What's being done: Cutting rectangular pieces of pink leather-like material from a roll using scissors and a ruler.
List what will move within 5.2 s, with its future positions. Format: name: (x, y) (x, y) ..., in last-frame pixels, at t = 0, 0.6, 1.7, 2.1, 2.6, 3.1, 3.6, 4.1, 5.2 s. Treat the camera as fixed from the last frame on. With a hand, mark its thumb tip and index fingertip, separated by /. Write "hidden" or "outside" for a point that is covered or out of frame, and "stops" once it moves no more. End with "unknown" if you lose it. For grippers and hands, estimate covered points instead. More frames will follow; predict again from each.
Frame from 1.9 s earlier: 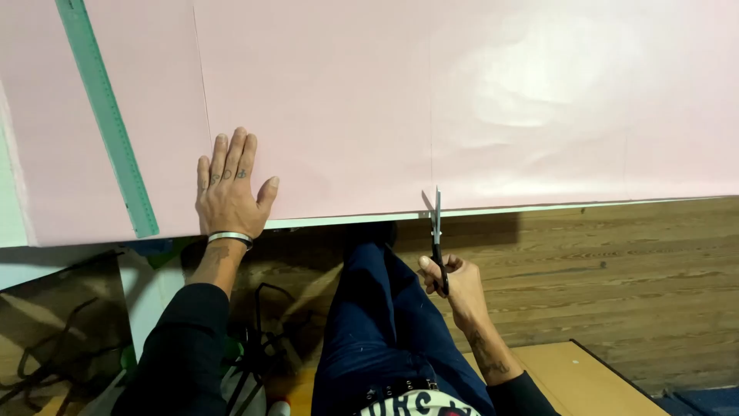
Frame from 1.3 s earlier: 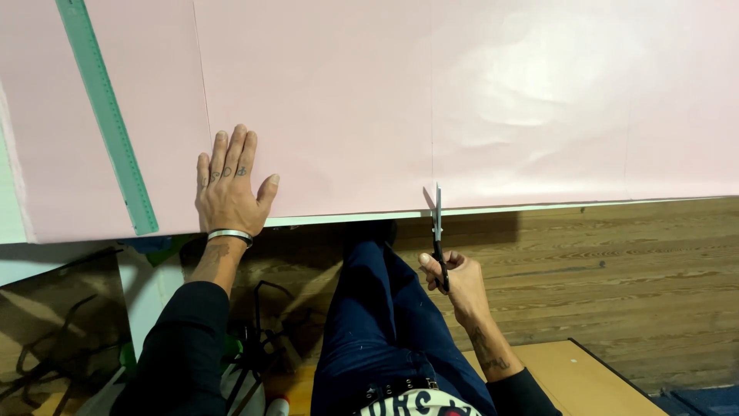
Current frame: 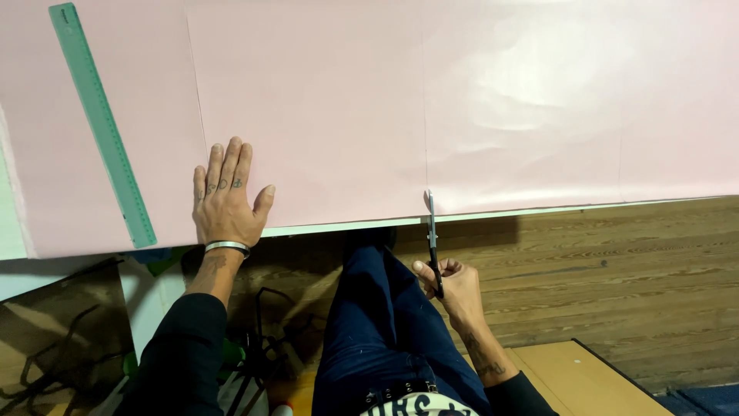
black-handled scissors: (432, 240) (431, 238) (429, 228) (429, 229) (429, 224) (429, 223) (430, 217) (429, 212) (430, 201)
right hand: (419, 266)/(429, 274) (416, 264)/(427, 276) (414, 251)/(425, 264) (413, 252)/(426, 267) (413, 248)/(428, 262) (413, 245)/(429, 258) (412, 238)/(428, 253) (410, 232)/(428, 249) (410, 222)/(431, 236)

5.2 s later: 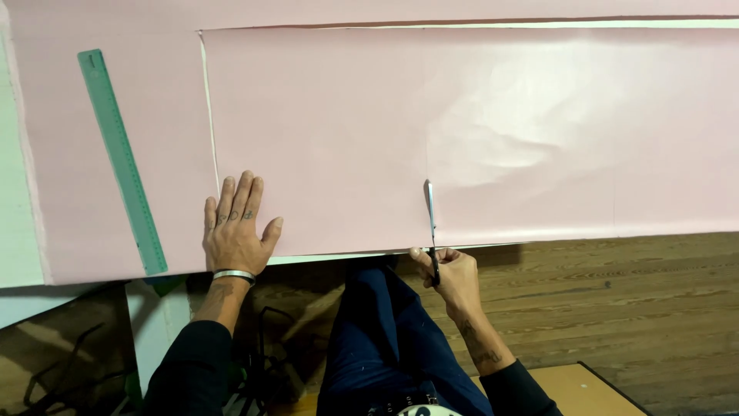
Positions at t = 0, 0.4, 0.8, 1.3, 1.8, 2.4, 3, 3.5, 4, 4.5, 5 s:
black-handled scissors: (433, 230) (433, 226) (433, 226) (430, 220) (432, 228) (428, 220) (428, 217) (427, 216) (425, 212) (425, 209) (424, 200)
right hand: (413, 251)/(434, 264) (413, 246)/(433, 262) (412, 245)/(433, 263) (412, 237)/(431, 254) (420, 245)/(426, 266) (411, 237)/(418, 247) (407, 236)/(418, 247) (409, 232)/(420, 240) (407, 230)/(427, 248) (406, 227)/(428, 244) (404, 219)/(429, 237)

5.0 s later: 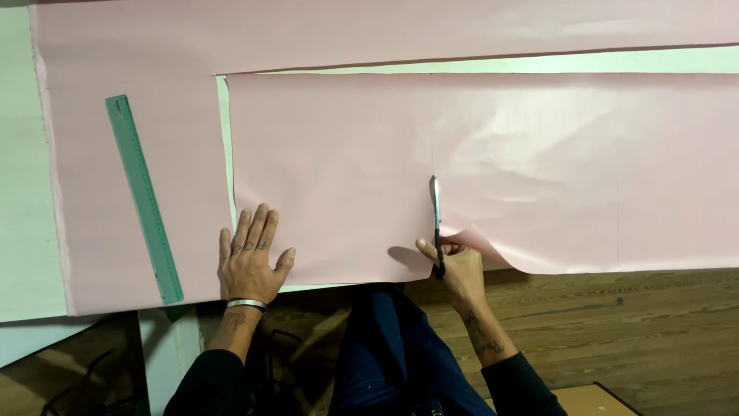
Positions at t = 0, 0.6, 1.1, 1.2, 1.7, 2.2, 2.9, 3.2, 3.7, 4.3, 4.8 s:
black-handled scissors: (438, 225) (437, 216) (436, 232) (441, 261) (460, 235) (428, 214) (424, 201) (424, 209) stops
long pink leather-like strip: (491, 174) (490, 173) (492, 173) (499, 174) (495, 142) (490, 168) (484, 170) (485, 172) stops
left hand: (292, 249)/(274, 211) (290, 248)/(274, 210) (290, 247)/(272, 207) (289, 242)/(271, 202) (324, 223)/(328, 197) (401, 281)/(423, 263) (397, 279)/(385, 272) (397, 280)/(392, 273) (406, 274)/(405, 273) (401, 274)/(388, 275) (397, 275)/(386, 274)
right hand: (418, 244)/(443, 262) (418, 232)/(436, 251) (424, 249)/(435, 269) (432, 277)/(440, 298) (451, 259)/(462, 275) (419, 228)/(425, 246) (418, 222)/(426, 239) (413, 230)/(425, 243) (416, 232)/(431, 244) (409, 231)/(423, 243) (407, 228)/(421, 243)

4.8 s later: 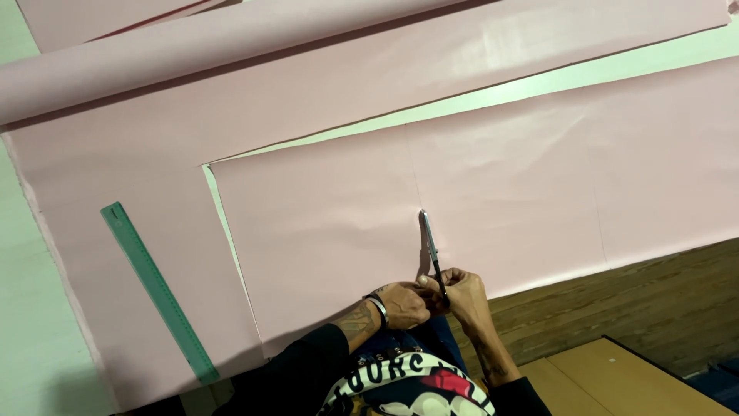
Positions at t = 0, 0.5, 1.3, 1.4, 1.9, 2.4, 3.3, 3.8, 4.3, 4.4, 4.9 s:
black-handled scissors: (435, 255) (433, 253) (432, 250) (431, 249) (430, 244) (430, 241) (425, 232) (424, 226) (424, 220) (422, 219) (423, 212)
right hand: (422, 280)/(437, 290) (421, 277)/(436, 286) (420, 275)/(435, 285) (419, 274)/(435, 284) (417, 270)/(433, 280) (416, 265)/(433, 276) (412, 258)/(429, 268) (412, 252)/(427, 263) (410, 245)/(425, 255) (409, 244)/(424, 254) (409, 238)/(421, 247)

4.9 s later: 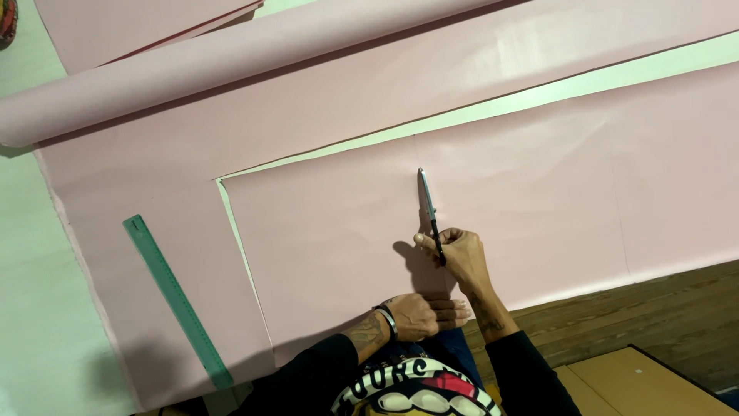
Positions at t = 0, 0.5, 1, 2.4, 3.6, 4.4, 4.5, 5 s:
black-handled scissors: (433, 215) (431, 210) (431, 204) (438, 207) (731, 364) (634, 328) (636, 327) (633, 304)
long pink leather-like strip: (498, 211) (496, 211) (498, 214) (524, 214) (644, 231) (648, 206) (648, 191) (648, 191)
left hand: (426, 329)/(422, 326) (424, 327)/(421, 326) (424, 329)/(420, 328) (437, 332)/(463, 319) (526, 287)/(516, 250) (528, 262)/(511, 230) (530, 263)/(515, 230) (528, 267)/(507, 231)
right hand: (419, 241)/(432, 251) (418, 235)/(429, 245) (417, 230)/(432, 241) (433, 226)/(439, 238) (702, 369)/(707, 394) (636, 350)/(640, 362) (641, 348)/(647, 360) (634, 329)/(643, 336)

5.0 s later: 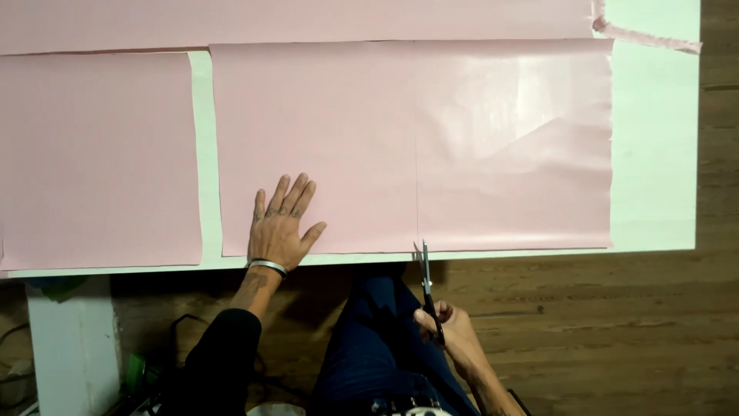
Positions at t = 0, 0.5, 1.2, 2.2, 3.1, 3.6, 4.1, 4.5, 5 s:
black-handled scissors: (427, 289) (426, 272) (426, 272) (426, 273) (426, 281) (423, 266) stops
long pink leather-like strip: (413, 147) (413, 147) (413, 147) (413, 147) (413, 147) (406, 156) stops
left hand: (325, 224)/(311, 181) (327, 217)/(316, 177) (327, 220)/(316, 180) (328, 222)/(317, 183) (330, 226)/(319, 185) (327, 230)/(318, 190) stops
right hand: (417, 312)/(429, 322) (412, 295)/(423, 301) (413, 295)/(422, 302) (409, 296)/(425, 310) (414, 303)/(425, 314) (409, 287)/(421, 299) stops

